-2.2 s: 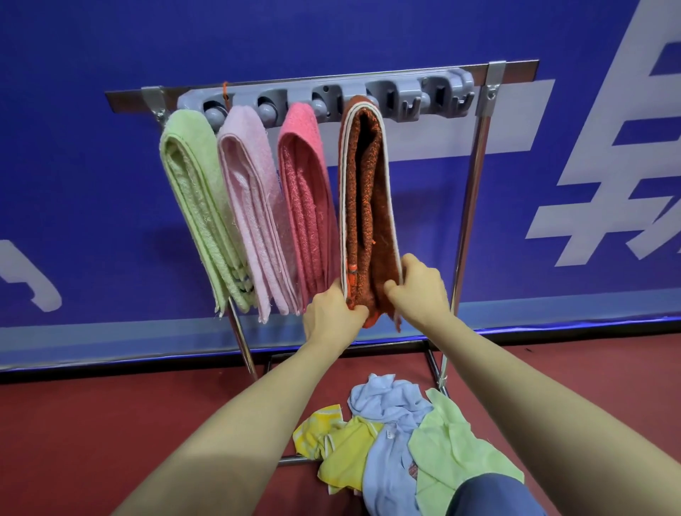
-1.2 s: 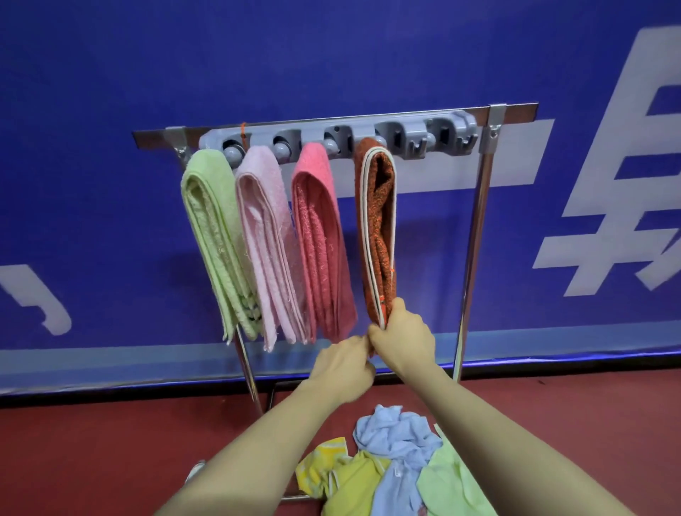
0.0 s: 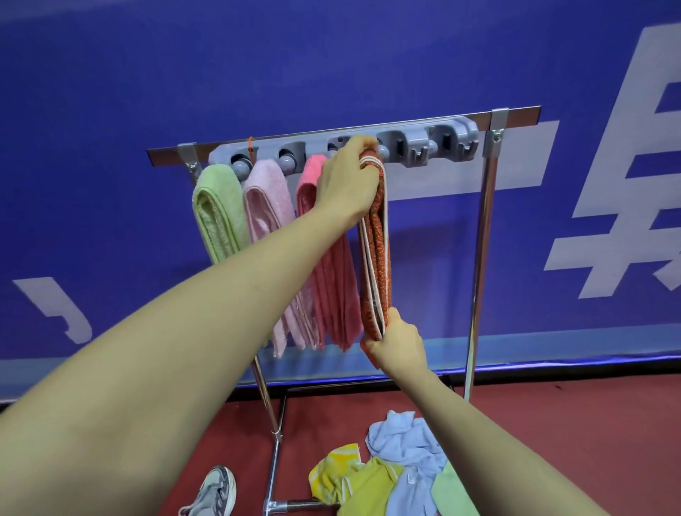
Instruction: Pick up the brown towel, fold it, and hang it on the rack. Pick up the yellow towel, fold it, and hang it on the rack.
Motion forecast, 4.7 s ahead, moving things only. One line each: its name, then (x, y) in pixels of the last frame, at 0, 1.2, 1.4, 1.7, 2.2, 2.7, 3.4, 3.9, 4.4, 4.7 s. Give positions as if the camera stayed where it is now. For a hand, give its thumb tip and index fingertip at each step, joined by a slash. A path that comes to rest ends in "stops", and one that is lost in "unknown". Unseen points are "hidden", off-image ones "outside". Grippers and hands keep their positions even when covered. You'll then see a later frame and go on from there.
yellow towel: (356, 482) (350, 476) (353, 478) (351, 476) (332, 485) outside outside outside outside outside
left hand: (367, 167)/(379, 144) outside/(334, 511) outside outside (350, 437)/(354, 424) (279, 376)/(284, 388) (234, 309)/(231, 308) (250, 416)/(253, 430) (281, 461)/(273, 482) (295, 470)/(289, 485)
right hand: (368, 337)/(384, 328) outside/(359, 508) outside/(360, 506) outside (364, 475)/(369, 489) (418, 439)/(416, 448) (472, 304)/(478, 310) (474, 397)/(480, 408) (424, 442)/(433, 459) (380, 467)/(371, 462)

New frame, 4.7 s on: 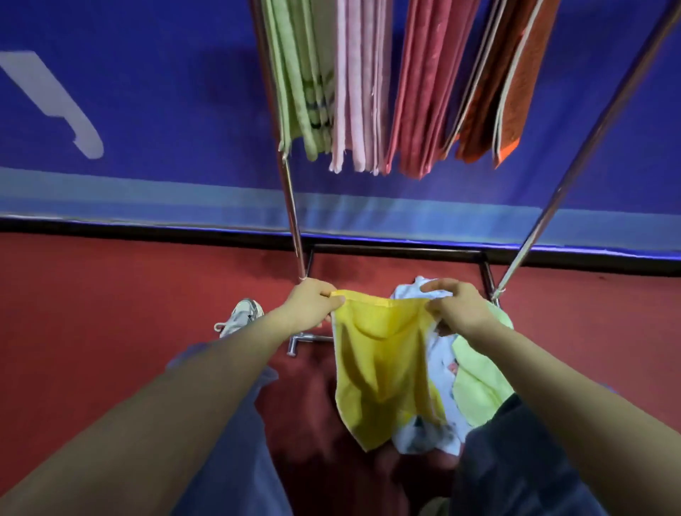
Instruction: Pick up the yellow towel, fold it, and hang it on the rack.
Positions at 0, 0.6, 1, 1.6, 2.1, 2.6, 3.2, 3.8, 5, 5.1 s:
yellow towel: (383, 365) (377, 364) (379, 361) (379, 355) (380, 357) (380, 361) (380, 362) (377, 351) (424, 296) (441, 281)
left hand: (339, 299)/(333, 310) (370, 322)/(372, 324) (369, 318)/(375, 320) (370, 318)/(376, 322) (370, 320)/(368, 325) (379, 327)/(380, 323) (374, 318)/(373, 320) (339, 320)/(336, 321) (364, 139)/(364, 137) (367, 113)/(364, 114)
right hand: (435, 308)/(425, 301) (373, 319)/(380, 330) (378, 313)/(385, 320) (378, 312)/(389, 315) (376, 312)/(387, 309) (374, 318)/(393, 317) (393, 333)/(391, 329) (414, 307)/(419, 314) (546, 134)/(558, 151) (598, 65)/(603, 91)

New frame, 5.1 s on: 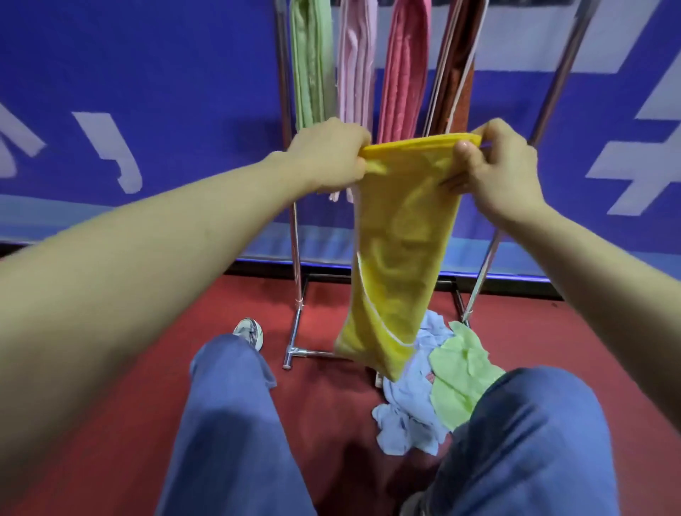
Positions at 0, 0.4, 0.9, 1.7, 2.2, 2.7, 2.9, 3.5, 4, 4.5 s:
yellow towel: (400, 253) (390, 265) (392, 307) (390, 323) (387, 326) (384, 346) (382, 343) (382, 282) (376, 290) (385, 303)
left hand: (357, 159)/(356, 160) (335, 134)/(336, 138) (340, 216)/(353, 202) (361, 238)/(382, 228) (365, 242)/(382, 229) (386, 264)/(399, 245) (385, 261)/(387, 246) (402, 153)/(407, 159) (358, 243)/(362, 241) (367, 334)/(370, 332)
right hand: (462, 142)/(469, 153) (446, 144)/(450, 148) (440, 185)/(454, 189) (438, 214)/(446, 213) (416, 232)/(429, 234) (401, 266)/(391, 257) (416, 275)/(378, 261) (357, 317)/(360, 313) (365, 301)/(362, 305) (407, 265)/(391, 265)

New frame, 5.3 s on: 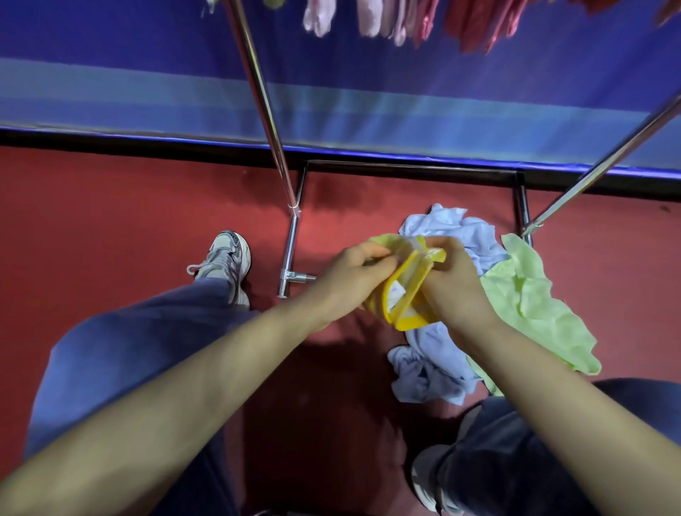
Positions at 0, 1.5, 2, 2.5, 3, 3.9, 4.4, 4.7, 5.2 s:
yellow towel: (404, 285) (365, 280) (366, 294) (369, 295) (369, 290) (370, 280) (373, 281) (373, 290) (372, 300)
left hand: (400, 255)/(405, 259) (374, 238)/(357, 263) (392, 255)/(365, 278) (387, 267)/(385, 275) (387, 245)/(378, 264) (377, 229)/(361, 252) (378, 229)/(357, 254) (391, 245)/(381, 262) (389, 283)/(387, 275)
right hand: (403, 260)/(409, 248) (404, 284)/(366, 263) (377, 284)/(385, 293) (393, 270)/(398, 265) (391, 274)/(391, 272) (404, 269)/(403, 268) (405, 260)/(406, 259) (396, 262)/(396, 265) (385, 268)/(406, 260)

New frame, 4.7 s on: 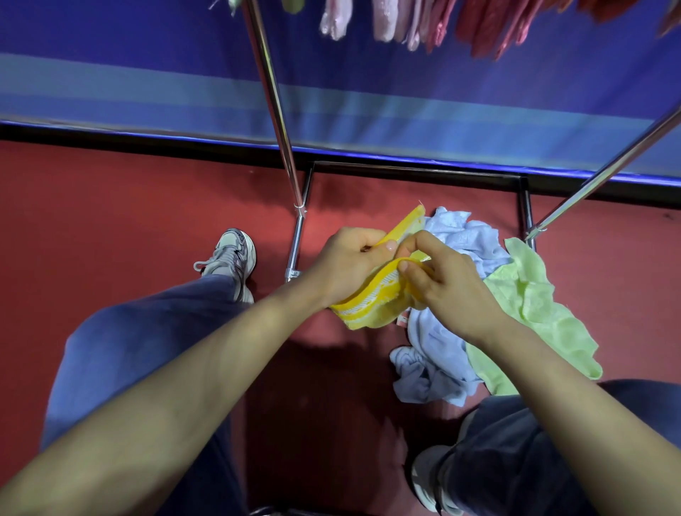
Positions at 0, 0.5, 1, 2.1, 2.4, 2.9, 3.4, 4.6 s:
yellow towel: (380, 287) (379, 298) (380, 299) (385, 296) (381, 297) (384, 297) (386, 301) (414, 277)
left hand: (398, 243)/(387, 260) (396, 281)/(394, 273) (398, 290)/(387, 279) (400, 284)/(382, 279) (391, 272)/(376, 278) (393, 270)/(374, 281) (398, 273)/(373, 288) (386, 278)/(374, 274)
right hand: (403, 261)/(403, 264) (393, 267)/(413, 259) (405, 270)/(415, 264) (422, 252)/(418, 249) (411, 254)/(411, 248) (415, 244)/(412, 252) (413, 246)/(413, 254) (462, 226)/(456, 233)

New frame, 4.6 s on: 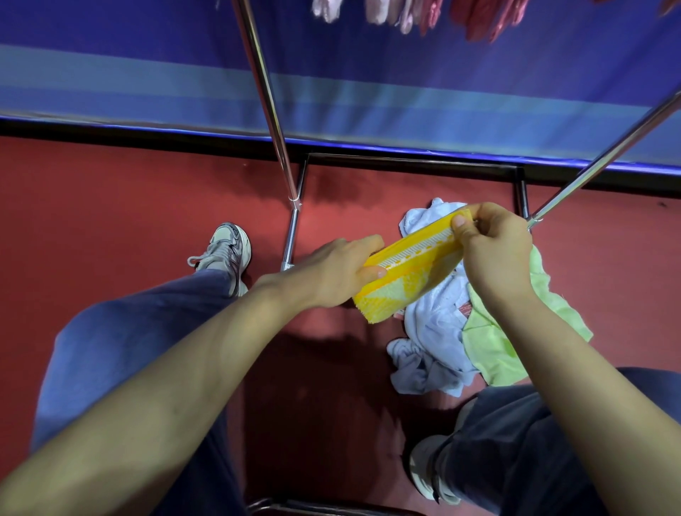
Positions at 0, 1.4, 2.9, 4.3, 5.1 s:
yellow towel: (410, 269) (407, 269) outside outside outside

